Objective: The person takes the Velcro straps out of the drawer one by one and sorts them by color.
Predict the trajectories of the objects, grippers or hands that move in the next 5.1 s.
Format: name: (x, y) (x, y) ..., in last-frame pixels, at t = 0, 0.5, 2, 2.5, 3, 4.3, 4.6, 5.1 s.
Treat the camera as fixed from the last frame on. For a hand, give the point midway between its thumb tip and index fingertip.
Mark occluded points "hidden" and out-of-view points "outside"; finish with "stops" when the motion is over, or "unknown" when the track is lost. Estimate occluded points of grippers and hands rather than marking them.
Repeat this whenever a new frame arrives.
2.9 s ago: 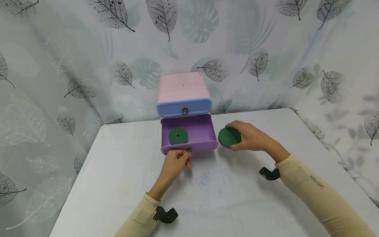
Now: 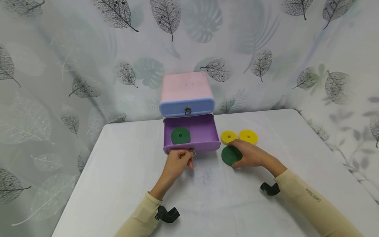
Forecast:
right hand: (232, 156) (229, 144) (195, 128) (189, 133) (184, 134) (182, 136) (182, 136) (182, 133)

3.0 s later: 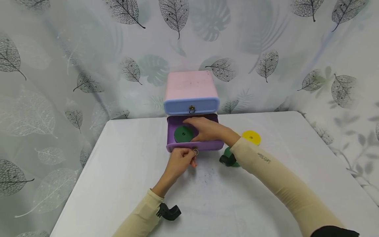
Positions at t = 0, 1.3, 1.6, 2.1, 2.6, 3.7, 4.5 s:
green Velcro roll: (184, 134) (184, 135) (185, 134) (185, 131) (187, 129) (197, 127) (205, 128)
right hand: (188, 132) (186, 135) (186, 135) (186, 131) (188, 129) (199, 128) (207, 129)

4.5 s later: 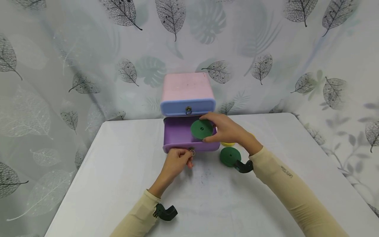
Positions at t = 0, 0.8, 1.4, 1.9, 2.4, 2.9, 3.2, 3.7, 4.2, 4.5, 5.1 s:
green Velcro roll: (202, 129) (212, 129) (221, 129) (227, 131) (234, 134) (240, 138) (242, 140) (246, 143) (250, 147) (252, 149) (252, 154)
right hand: (203, 130) (214, 130) (222, 131) (228, 132) (236, 135) (242, 139) (244, 140) (248, 143) (252, 147) (253, 150) (254, 154)

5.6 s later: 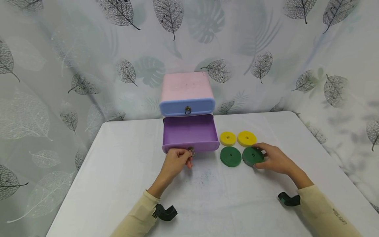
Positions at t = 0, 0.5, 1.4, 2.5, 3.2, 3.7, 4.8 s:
purple drawer with ring pull: (191, 135) (190, 135) (191, 132) (190, 126) (189, 121) stops
left hand: (194, 157) (194, 156) (194, 149) (192, 135) (192, 128) (192, 136) (193, 142)
right hand: (254, 156) (254, 157) (249, 141) (221, 130) (209, 127) (209, 130) (207, 130)

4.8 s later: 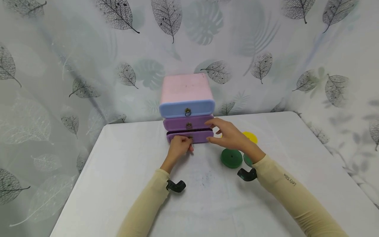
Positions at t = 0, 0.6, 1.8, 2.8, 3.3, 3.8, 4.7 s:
purple drawer with ring pull: (191, 136) (190, 140) (190, 147) stops
red Velcro roll: hidden hidden (201, 147) (201, 150) (202, 150) (204, 145) (214, 142)
left hand: (193, 143) (194, 150) (194, 165) (194, 172) stops
right hand: (207, 132) (208, 132) (204, 143) (202, 151) (202, 150) (205, 145) (215, 143)

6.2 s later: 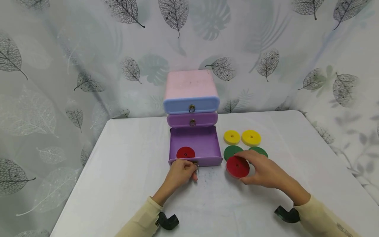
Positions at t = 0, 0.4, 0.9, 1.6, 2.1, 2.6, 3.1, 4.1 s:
red Velcro roll: (237, 167) (240, 172) (240, 177) stops
right hand: (239, 168) (241, 174) (241, 179) (241, 178) (231, 165) (211, 152) (196, 147) (188, 154)

